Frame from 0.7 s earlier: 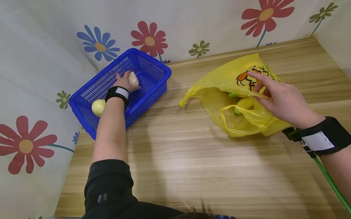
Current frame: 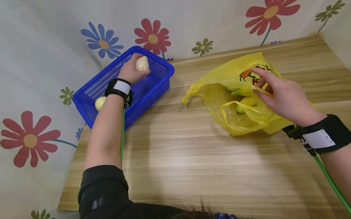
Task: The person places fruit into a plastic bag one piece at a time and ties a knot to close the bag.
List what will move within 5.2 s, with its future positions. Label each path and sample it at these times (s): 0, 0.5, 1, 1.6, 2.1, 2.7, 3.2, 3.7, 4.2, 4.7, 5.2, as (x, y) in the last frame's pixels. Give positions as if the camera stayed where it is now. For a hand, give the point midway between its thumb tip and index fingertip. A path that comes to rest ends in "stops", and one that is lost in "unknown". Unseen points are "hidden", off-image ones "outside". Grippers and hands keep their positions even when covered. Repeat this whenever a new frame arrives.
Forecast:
white cauliflower: (142, 64) (188, 74) (221, 89) hidden hidden hidden hidden hidden hidden hidden hidden
left hand: (150, 65) (195, 76) (229, 92) (254, 80) (253, 79) (230, 94) (202, 87) (183, 81) (133, 84) (124, 106) (121, 112)
right hand: (253, 84) (254, 80) (252, 82) (258, 80) (261, 79) (262, 79) (262, 81) (263, 81) (266, 81) stops

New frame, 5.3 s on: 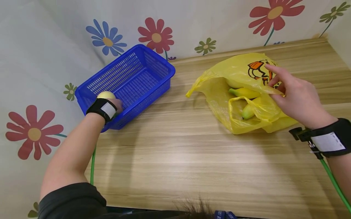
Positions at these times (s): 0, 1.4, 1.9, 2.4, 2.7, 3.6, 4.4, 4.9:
small green cabbage: hidden (233, 83) (257, 91) (260, 93) (261, 94) (263, 99) stops
pale yellow pear: (106, 97) (106, 97) (106, 97) (106, 97) (106, 97) (106, 97) (106, 97) (114, 100)
left hand: (124, 109) (239, 89) (267, 91) (267, 94) (268, 93) (169, 73) (124, 92) (122, 98)

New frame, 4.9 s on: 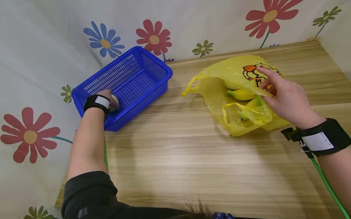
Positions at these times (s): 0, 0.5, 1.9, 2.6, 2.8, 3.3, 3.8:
pale yellow pear: (112, 102) (123, 78) hidden hidden hidden hidden (232, 81)
left hand: (120, 99) (132, 78) (249, 87) (254, 84) (253, 84) (243, 92) (203, 81)

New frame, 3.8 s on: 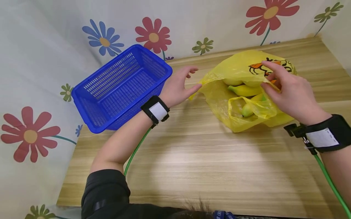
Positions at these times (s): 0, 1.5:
right hand: (262, 77) (235, 102)

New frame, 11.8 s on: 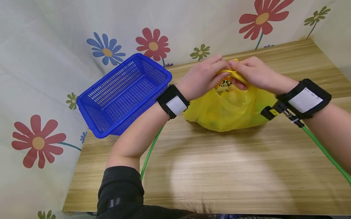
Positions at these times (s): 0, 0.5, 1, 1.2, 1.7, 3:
left hand: (231, 74) (227, 71) (227, 76) (228, 77) (228, 74) (205, 69)
right hand: (233, 74) (233, 82) (238, 85) (233, 82) (236, 79) (258, 89)

